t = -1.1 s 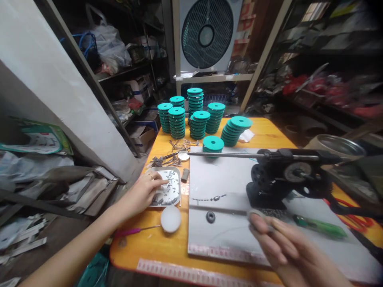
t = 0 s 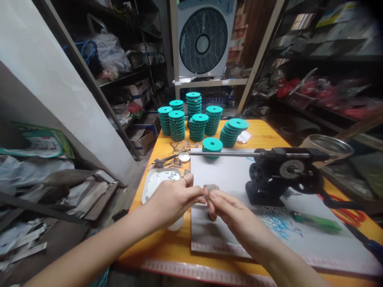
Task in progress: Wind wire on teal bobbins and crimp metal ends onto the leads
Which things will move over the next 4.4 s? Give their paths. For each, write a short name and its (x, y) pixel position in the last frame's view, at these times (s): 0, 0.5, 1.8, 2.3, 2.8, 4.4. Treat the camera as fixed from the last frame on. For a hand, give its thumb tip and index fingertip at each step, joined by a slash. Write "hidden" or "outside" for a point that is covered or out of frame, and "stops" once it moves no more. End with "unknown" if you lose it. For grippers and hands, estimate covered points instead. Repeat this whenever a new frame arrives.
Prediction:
left hand: (203, 200)/(202, 199) (168, 184)/(168, 189) (164, 190)/(158, 194) (162, 187)/(165, 186) (202, 213)/(198, 210) (164, 183)/(176, 182)
right hand: (210, 193)/(215, 214) (226, 200)/(221, 202) (224, 205)/(220, 216) (210, 210)/(205, 203) (199, 206)/(203, 200) (256, 236)/(276, 272)

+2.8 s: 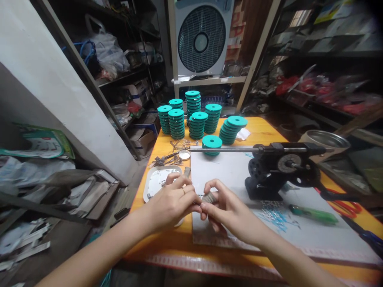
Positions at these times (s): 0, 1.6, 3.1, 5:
left hand: (203, 207)/(199, 205) (166, 180)/(177, 178) (167, 184)/(174, 186) (247, 226)/(241, 225)
right hand: (200, 200)/(204, 194) (255, 227)/(275, 261) unknown

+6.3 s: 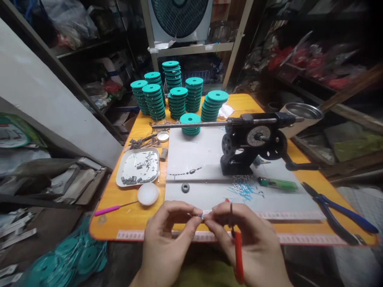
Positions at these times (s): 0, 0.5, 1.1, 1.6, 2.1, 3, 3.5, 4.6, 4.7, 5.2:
red-handled scissors: (238, 246) (226, 239) (236, 213) (236, 215) (216, 230) (217, 229) (216, 227) (239, 213) (236, 213) (234, 229)
small metal end piece on a lead: (202, 216) (202, 214) (204, 204) (204, 202) (200, 200) (199, 202) (198, 203) (205, 212) (205, 211) (201, 211)
left hand: (196, 219)/(192, 213) (201, 213)/(192, 209) (204, 204)/(204, 205) (203, 202)/(201, 206) (199, 203)/(199, 205) (199, 205)/(197, 208) (198, 207)/(197, 211) (206, 213)/(202, 219) (206, 213)/(201, 219) (204, 210)/(198, 216)
right hand: (211, 223)/(214, 216) (203, 220)/(204, 204) (208, 201)/(217, 191) (213, 203)/(215, 189) (197, 234)/(200, 203) (203, 228)/(203, 206) (202, 223)/(203, 206) (209, 206)/(217, 197) (210, 205)/(216, 196) (210, 214)/(217, 211)

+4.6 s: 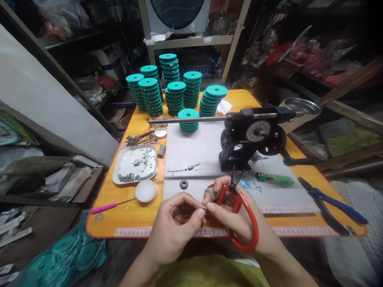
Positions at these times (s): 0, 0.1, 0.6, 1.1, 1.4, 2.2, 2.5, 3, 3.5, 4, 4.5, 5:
red-handled scissors: (239, 210) (237, 209) (235, 225) (226, 231) (222, 234) (222, 230) (233, 230) (248, 227) (238, 231) (227, 236) stops
small metal end piece on a lead: (204, 208) (205, 207) (200, 207) (197, 199) (202, 203) (202, 204) (201, 203) (204, 210) (198, 203) (200, 205) (200, 202) (199, 200)
left hand: (205, 209)/(201, 215) (205, 209)/(201, 215) (204, 207)/(197, 213) (197, 202)/(193, 208) (201, 207)/(199, 212) (201, 209)/(200, 213) (201, 207)/(199, 214) (203, 212)/(201, 219) (197, 206)/(195, 213) (197, 210)/(196, 213) (194, 212)/(198, 213) (193, 209)/(201, 208)
right hand: (208, 202)/(216, 193) (210, 201)/(215, 192) (209, 210)/(216, 207) (204, 241)/(209, 204) (198, 248)/(204, 207) (201, 236)/(206, 209) (207, 237)/(211, 206) (211, 210)/(218, 203) (212, 218)/(212, 196) (205, 240)/(205, 212) (204, 241)/(208, 214) (205, 232)/(207, 212)

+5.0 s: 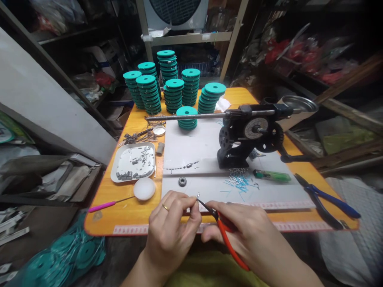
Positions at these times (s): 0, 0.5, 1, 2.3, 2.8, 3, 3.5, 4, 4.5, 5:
red-handled scissors: (223, 230) (223, 229) (222, 232) (227, 233) (224, 229) (224, 226) (222, 223) (216, 217) (215, 218) (238, 208)
small metal end piece on a lead: (197, 197) (198, 197) (196, 198) (198, 210) (202, 204) (202, 203) (201, 199) (198, 193) (197, 194) (198, 197)
left hand: (191, 206)/(199, 204) (194, 206)/(196, 208) (195, 203)/(193, 207) (199, 211)/(192, 217) (201, 207)/(197, 212) (199, 205)/(198, 211) (198, 200)/(198, 205) (198, 194)/(195, 199) (197, 197)/(195, 201) (198, 199)/(197, 205)
right hand: (203, 228)/(205, 209) (205, 225)/(210, 219) (201, 234)/(204, 211) (208, 235)/(211, 218) (202, 236)/(211, 218) (201, 236)/(213, 217) (203, 224)/(212, 215) (201, 209)/(213, 213) (200, 211)/(213, 213) (211, 198)/(211, 192)

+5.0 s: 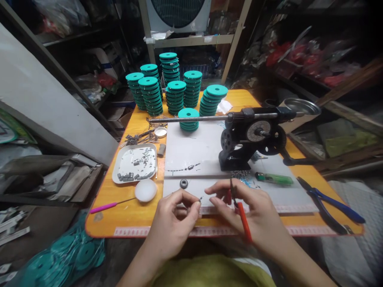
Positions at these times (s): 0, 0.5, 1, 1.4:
red-handled scissors: (241, 212) (244, 219) (233, 225) (224, 230)
right hand: (213, 201)/(213, 195) (210, 207)/(220, 203) (206, 223)/(208, 200) (200, 235)/(205, 207)

